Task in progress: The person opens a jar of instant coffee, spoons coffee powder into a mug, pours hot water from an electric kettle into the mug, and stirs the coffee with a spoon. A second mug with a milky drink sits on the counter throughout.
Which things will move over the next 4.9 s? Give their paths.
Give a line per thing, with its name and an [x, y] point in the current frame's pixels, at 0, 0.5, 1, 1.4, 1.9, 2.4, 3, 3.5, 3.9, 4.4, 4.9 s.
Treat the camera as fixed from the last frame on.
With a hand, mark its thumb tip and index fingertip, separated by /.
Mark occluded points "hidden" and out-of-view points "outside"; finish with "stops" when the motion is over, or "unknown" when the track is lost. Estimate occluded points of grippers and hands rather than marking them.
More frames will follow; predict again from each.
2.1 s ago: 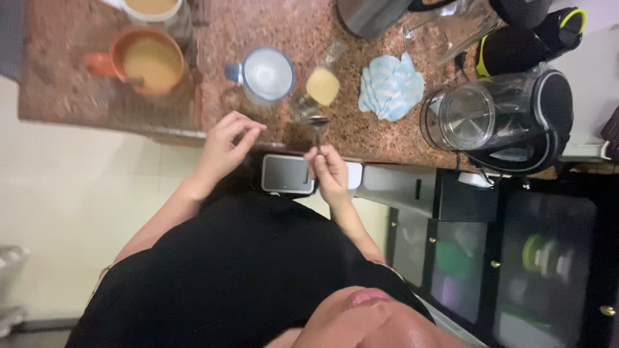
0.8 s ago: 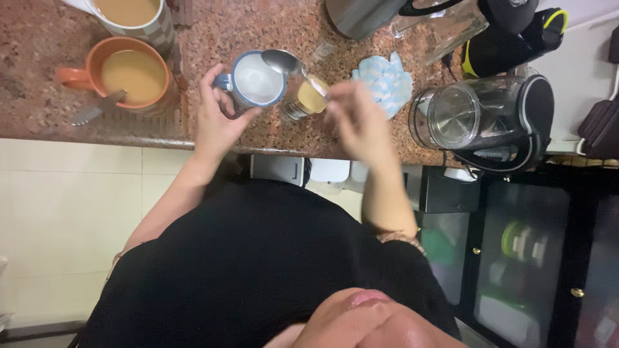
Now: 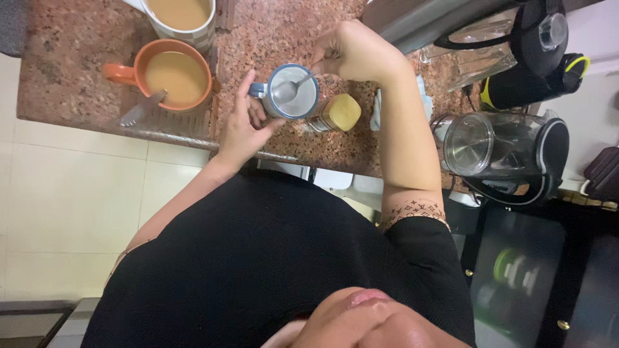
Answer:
glass instant coffee jar: [329, 118] [329, 118] [329, 118] [329, 118] [332, 117] [329, 122] [324, 128] [314, 143] [323, 147] [321, 166] [320, 158]
gold jar lid: [343, 112] [343, 112] [343, 112] [343, 112] [343, 113] [341, 120] [339, 125] [337, 135] [344, 130] [347, 150] [348, 144]
left hand: [282, 123]/[248, 70] [282, 123]/[251, 73] [281, 122]/[258, 93] [302, 128]/[264, 73] [305, 125]/[262, 73] [303, 121]/[257, 72] [294, 125]/[244, 78] [313, 171]/[295, 116] [327, 166]/[323, 121] [318, 195]/[329, 160] [323, 183]/[328, 133]
right hand: [318, 73]/[318, 67] [308, 69]/[308, 48] [367, 46]/[379, 36] [319, 139]/[351, 88] [320, 126]/[347, 94] [319, 132]/[341, 99] [316, 137]/[339, 104] [312, 147]/[334, 115] [323, 131]/[346, 117] [329, 156]/[336, 130] [327, 154]/[351, 125]

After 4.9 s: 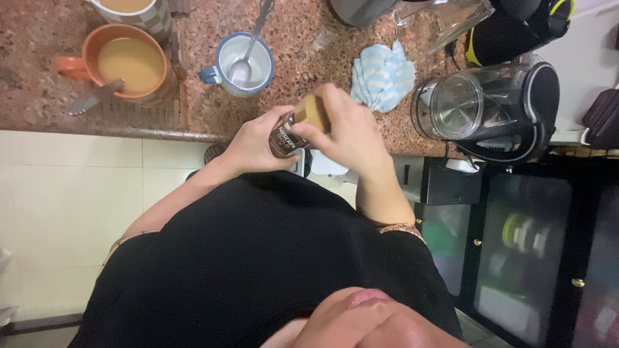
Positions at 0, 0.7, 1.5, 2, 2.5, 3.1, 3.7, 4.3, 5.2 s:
glass instant coffee jar: [290, 134] [288, 132] [274, 121] [280, 123] [285, 123] [290, 121] [288, 115] stops
gold jar lid: [311, 113] [332, 110] [325, 89] [321, 135] [321, 134] [337, 110] [324, 97] [313, 94] [310, 87]
left hand: [297, 160]/[295, 107] [294, 161]/[292, 108] [288, 150]/[274, 96] [292, 149]/[281, 98] [296, 150]/[287, 99] [301, 150]/[290, 100] [300, 147]/[287, 96] [299, 140]/[283, 95] [299, 137]/[286, 95]
right hand: [292, 127]/[316, 95] [327, 135]/[335, 90] [320, 100]/[338, 71] [322, 153]/[305, 117] [317, 151]/[307, 118] [325, 127]/[342, 88] [314, 108]/[328, 88] [310, 113]/[319, 91] [306, 114]/[310, 107]

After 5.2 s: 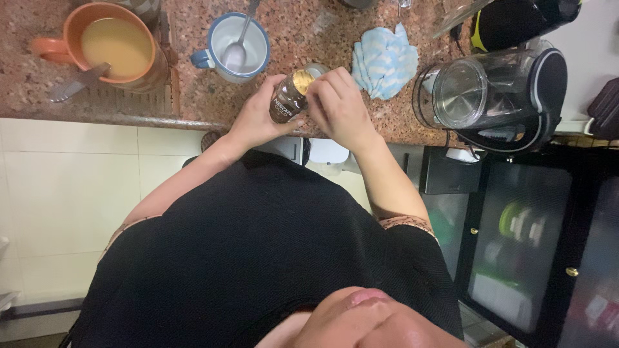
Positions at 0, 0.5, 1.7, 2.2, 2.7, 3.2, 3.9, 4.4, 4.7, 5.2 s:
right hand: [309, 99]/[313, 91] [312, 104]/[317, 96] [308, 90]/[308, 82] [309, 86]/[312, 79] [305, 105]/[304, 90] [300, 104]/[301, 96] [301, 102]/[301, 94] [302, 90]/[296, 84] [312, 90]/[322, 52] [307, 87]/[316, 58]

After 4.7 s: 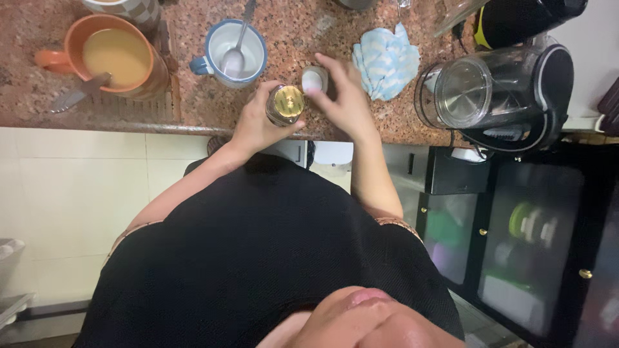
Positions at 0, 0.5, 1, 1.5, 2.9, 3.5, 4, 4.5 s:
glass instant coffee jar: [284, 105] [285, 107] [293, 107] [303, 123] [287, 150] [285, 148] [295, 151] [305, 146]
gold jar lid: [314, 80] [312, 80] [310, 89] [325, 112] [326, 144] [326, 141] [336, 147] [339, 124]
left hand: [302, 123]/[279, 83] [302, 127]/[280, 84] [304, 132]/[289, 87] [307, 155]/[308, 117] [276, 121]/[305, 174] [276, 117]/[305, 171] [291, 129]/[322, 167] [309, 147]/[326, 146]
right hand: [310, 94]/[319, 56] [305, 91]/[314, 62] [309, 101]/[327, 81] [322, 130]/[325, 89] [327, 168]/[320, 136] [320, 166]/[316, 126] [324, 174]/[321, 110] [334, 121]/[331, 98]

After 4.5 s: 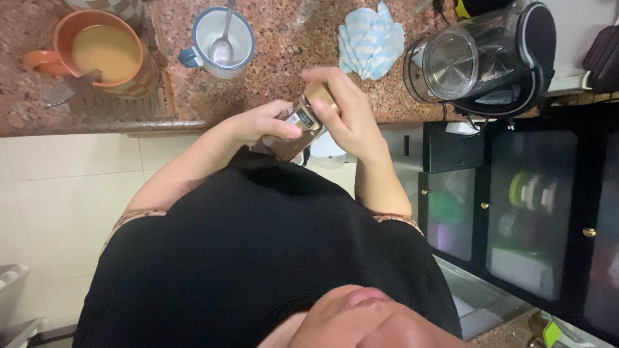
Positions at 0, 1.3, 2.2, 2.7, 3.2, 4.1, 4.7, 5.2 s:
glass instant coffee jar: [293, 132] [288, 131] [308, 125] [294, 147] [305, 122] [317, 113] [315, 107] [311, 113]
gold jar lid: [320, 99] [323, 104] [327, 104] [334, 129] [332, 98] [346, 93] [340, 86] [331, 91]
left hand: [297, 132]/[314, 132] [279, 107]/[322, 132] [315, 146]/[319, 127] [283, 124]/[318, 167] [312, 138]/[319, 116] [324, 144]/[322, 96] [323, 136]/[315, 81] [321, 140]/[315, 91]
right hand: [318, 101]/[312, 79] [328, 126]/[317, 84] [331, 90]/[322, 90] [343, 156]/[330, 132] [327, 120]/[321, 70] [344, 107]/[331, 62] [362, 97]/[348, 47] [329, 94]/[318, 72]

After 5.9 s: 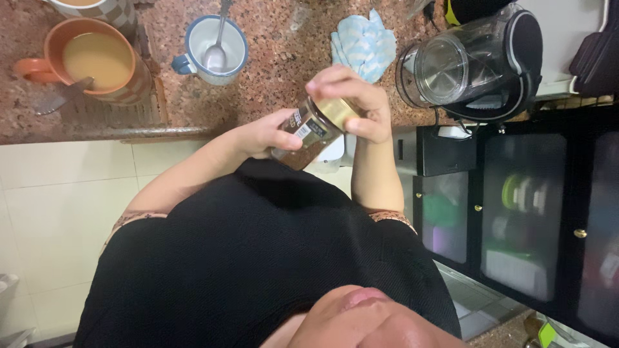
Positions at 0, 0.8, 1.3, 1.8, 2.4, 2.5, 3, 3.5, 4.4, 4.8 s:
glass instant coffee jar: [304, 134] [302, 122] [303, 113] [296, 97] [289, 93] [289, 93] [290, 110] [291, 117] [280, 129] [276, 114]
gold jar lid: [337, 111] [322, 97] [326, 90] [310, 81] [297, 83] [296, 83] [298, 91] [299, 97] [303, 116] [330, 69]
left hand: [296, 145]/[320, 133] [308, 143]/[317, 104] [309, 142]/[306, 101] [309, 122]/[291, 70] [298, 110]/[281, 69] [298, 109]/[280, 70] [302, 128]/[295, 90] [304, 136]/[303, 97] [290, 153]/[294, 111] [288, 142]/[284, 93]
right hand: [349, 124]/[322, 95] [324, 107]/[306, 70] [331, 105]/[320, 57] [304, 113]/[328, 57] [286, 112]/[312, 56] [278, 106]/[305, 53] [284, 92]/[289, 77] [283, 98]/[289, 84] [304, 140]/[287, 100] [322, 95]/[333, 57]

